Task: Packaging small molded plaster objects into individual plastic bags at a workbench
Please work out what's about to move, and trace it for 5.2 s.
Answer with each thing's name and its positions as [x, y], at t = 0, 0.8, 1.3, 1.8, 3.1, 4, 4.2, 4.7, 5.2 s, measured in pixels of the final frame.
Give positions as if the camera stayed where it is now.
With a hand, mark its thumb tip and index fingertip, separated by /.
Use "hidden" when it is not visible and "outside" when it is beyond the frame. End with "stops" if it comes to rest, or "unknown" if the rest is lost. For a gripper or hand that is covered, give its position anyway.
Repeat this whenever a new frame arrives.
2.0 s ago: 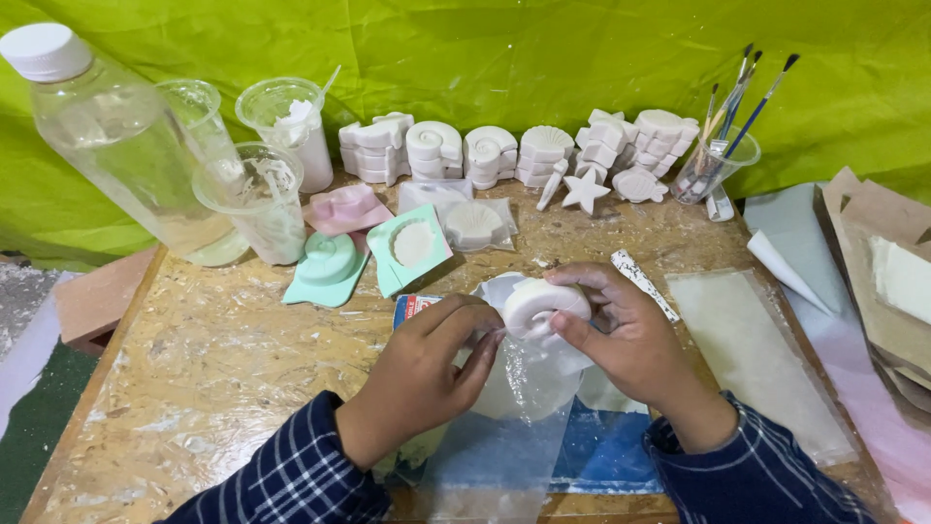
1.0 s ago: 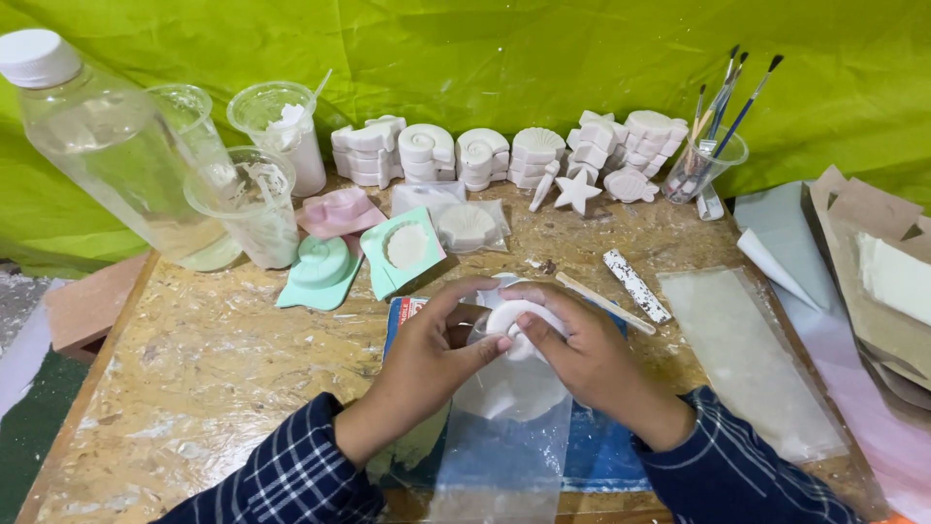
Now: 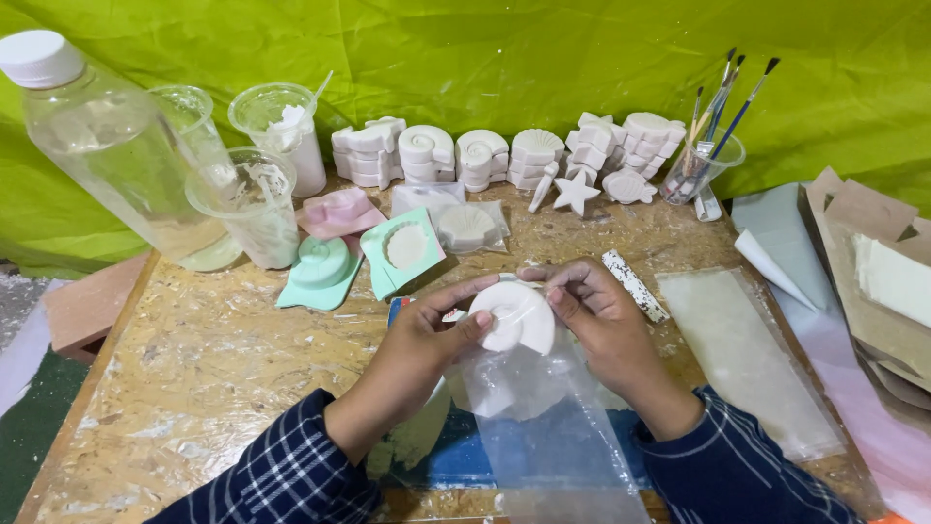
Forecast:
white spiral plaster shell: [512, 317] [526, 305] [529, 313] [517, 328] [502, 326] [504, 342] [499, 336] [502, 323] [507, 356]
clear plastic bag: [541, 405] [535, 400] [517, 404] [495, 407] [507, 398] [536, 391] [526, 390] [506, 390] [501, 398]
left hand: [491, 312]/[491, 277] [469, 299]/[476, 311] [480, 307]/[483, 326] [521, 333]/[510, 317] [500, 334]/[491, 289] [508, 343]/[503, 300] [508, 337]/[487, 278] [472, 281]/[504, 302] [467, 285]/[496, 293]
right hand: [550, 290]/[546, 293] [537, 302]/[531, 270] [539, 301]/[530, 274] [541, 304]/[524, 280] [545, 299]/[526, 289] [534, 308]/[513, 279] [524, 326]/[515, 284] [524, 316]/[514, 287] [529, 321]/[509, 317]

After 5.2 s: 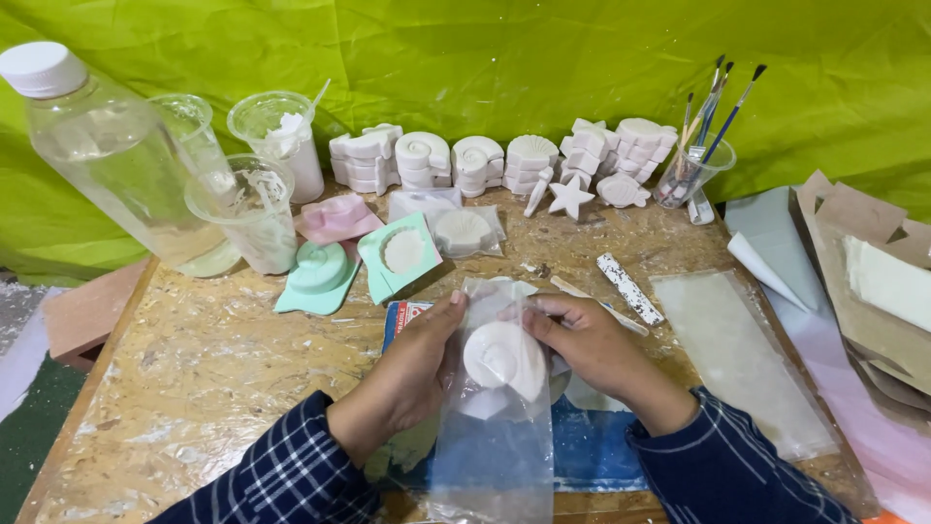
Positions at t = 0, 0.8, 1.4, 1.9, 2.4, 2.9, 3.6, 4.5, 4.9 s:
white spiral plaster shell: [503, 360] [512, 378] [541, 414] [497, 319] [513, 316] [509, 303] [517, 293] [514, 300] [510, 312]
clear plastic bag: [498, 400] [522, 408] [567, 358] [466, 248] [474, 251] [482, 236] [498, 221] [507, 229] [480, 246]
left hand: [464, 289]/[492, 297] [523, 368]/[512, 322] [554, 449]/[550, 405] [488, 334]/[490, 315] [492, 339]/[499, 302] [474, 312]/[475, 288] [472, 316]/[480, 310] [471, 305]/[479, 310] [481, 308]/[484, 307]
right hand: [525, 324]/[505, 320] [532, 326]/[530, 320] [598, 293]/[599, 298] [519, 336]/[516, 297] [540, 310]/[527, 300] [524, 326]/[542, 260] [534, 313]/[539, 261] [541, 296]/[540, 263] [537, 299]/[536, 267]

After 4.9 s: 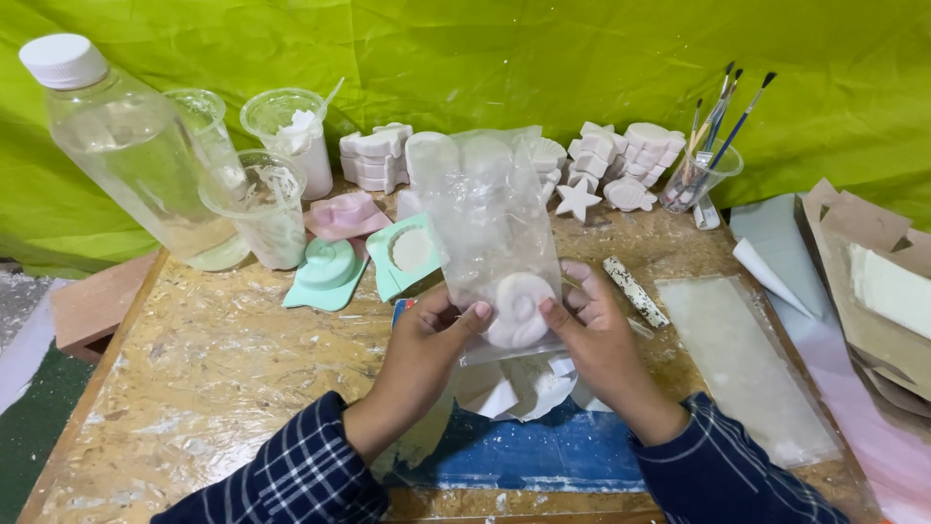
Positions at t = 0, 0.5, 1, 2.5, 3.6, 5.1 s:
white spiral plaster shell: [518, 310] [504, 334] [486, 309] [478, 312] [486, 323] [521, 302]
clear plastic bag: [489, 245] [443, 275] [418, 271] [399, 352] [435, 378] [472, 301]
left hand: [490, 306]/[493, 304] [515, 323]/[487, 300] [486, 316]/[477, 276] [501, 358]/[497, 329] [481, 322]/[514, 313] [505, 314]/[476, 278]
right hand: [544, 298]/[544, 267] [543, 313]/[539, 266] [504, 354]/[511, 277] [514, 341]/[513, 332] [513, 340]/[519, 296] [551, 317]/[564, 282]

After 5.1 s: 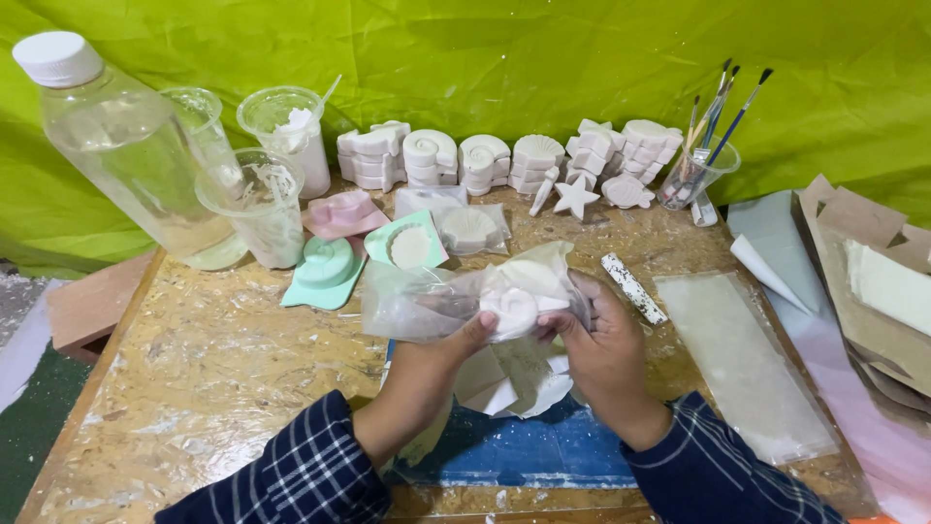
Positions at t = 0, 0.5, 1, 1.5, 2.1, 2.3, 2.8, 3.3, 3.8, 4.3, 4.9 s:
white spiral plaster shell: [521, 298] [508, 286] [508, 284] [523, 297] [528, 297] [525, 295] [516, 288] [496, 299] [496, 304] [496, 303] [504, 301]
clear plastic bag: [473, 297] [461, 293] [465, 298] [476, 307] [468, 307] [466, 306] [464, 307] [450, 323] [441, 346] [446, 340] [454, 304]
left hand: [506, 310]/[476, 274] [482, 309]/[468, 275] [491, 315]/[470, 273] [490, 324]/[487, 310] [494, 320]/[490, 290] [492, 319]/[491, 301] [494, 333]/[466, 298] [511, 346]/[466, 277] [497, 345]/[476, 296] [499, 344]/[474, 290] [500, 333]/[440, 256]
right hand: [551, 313]/[564, 278] [552, 290]/[543, 272] [530, 309]/[551, 248] [509, 339]/[542, 250] [517, 347]/[569, 261] [520, 343]/[559, 266] [534, 327]/[559, 284] [530, 331]/[530, 330] [519, 348]/[522, 352] [535, 325]/[537, 345] [549, 310]/[536, 302]

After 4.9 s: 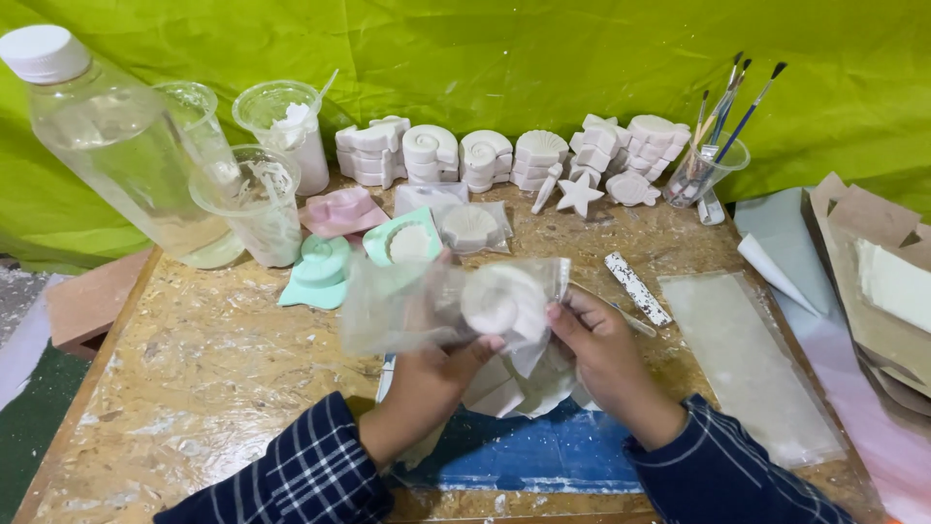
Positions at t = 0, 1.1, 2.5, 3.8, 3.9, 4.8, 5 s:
white spiral plaster shell: [505, 303] [507, 339] [524, 301] [518, 325] [518, 324] [531, 303] [522, 307]
clear plastic bag: [454, 306] [514, 317] [584, 223] [562, 311] [564, 311] [550, 311] [542, 314]
left hand: [500, 337]/[440, 256] [460, 301]/[492, 309] [478, 311]/[471, 280] [484, 321]/[486, 274] [486, 323]/[488, 275] [456, 301]/[466, 295] [450, 307]/[459, 312]
right hand: [551, 312]/[538, 303] [538, 332]/[531, 312] [509, 345]/[536, 276] [572, 320]/[560, 308] [558, 322]/[551, 312] [530, 319]/[528, 319] [526, 319]/[522, 314]

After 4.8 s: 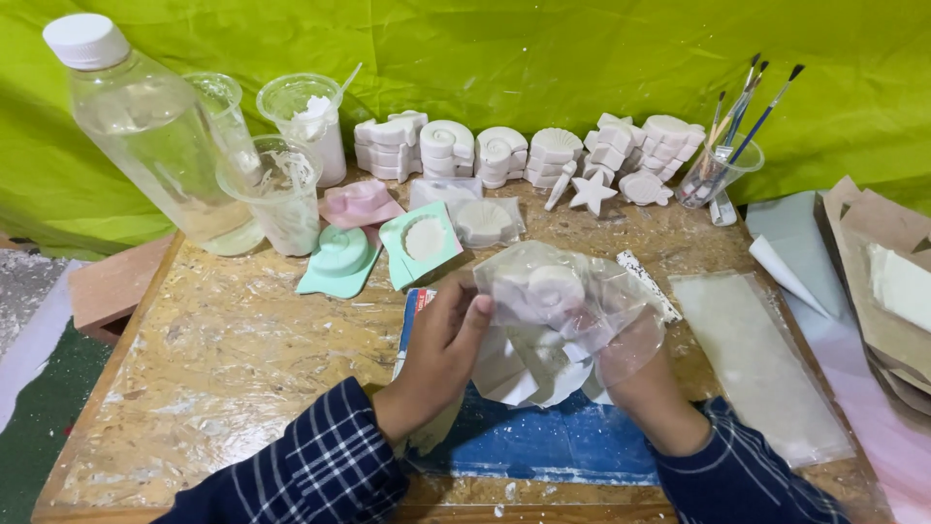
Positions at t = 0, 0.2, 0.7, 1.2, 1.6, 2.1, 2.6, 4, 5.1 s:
white spiral plaster shell: [547, 295] [538, 299] [534, 303] [526, 310] [535, 312] [529, 310] [526, 369] [510, 375] [532, 318]
clear plastic bag: [567, 303] [558, 306] [548, 304] [555, 317] [556, 319] [553, 316] [539, 358] [533, 306] [596, 259]
left hand: [476, 291]/[485, 286] [470, 296]/[477, 302] [450, 280]/[453, 296] [470, 289]/[471, 287] [523, 326]/[494, 271] [493, 293]/[485, 268] [520, 329]/[523, 321] [483, 280]/[483, 296] [537, 353]/[532, 298]
right hand: [546, 311]/[544, 311] [542, 310]/[538, 306] [550, 318]/[543, 304] [568, 311]/[559, 289] [561, 323]/[553, 293] [553, 321]/[552, 297] [554, 353]/[545, 328] [613, 327]/[600, 262] [719, 156]/[750, 173]

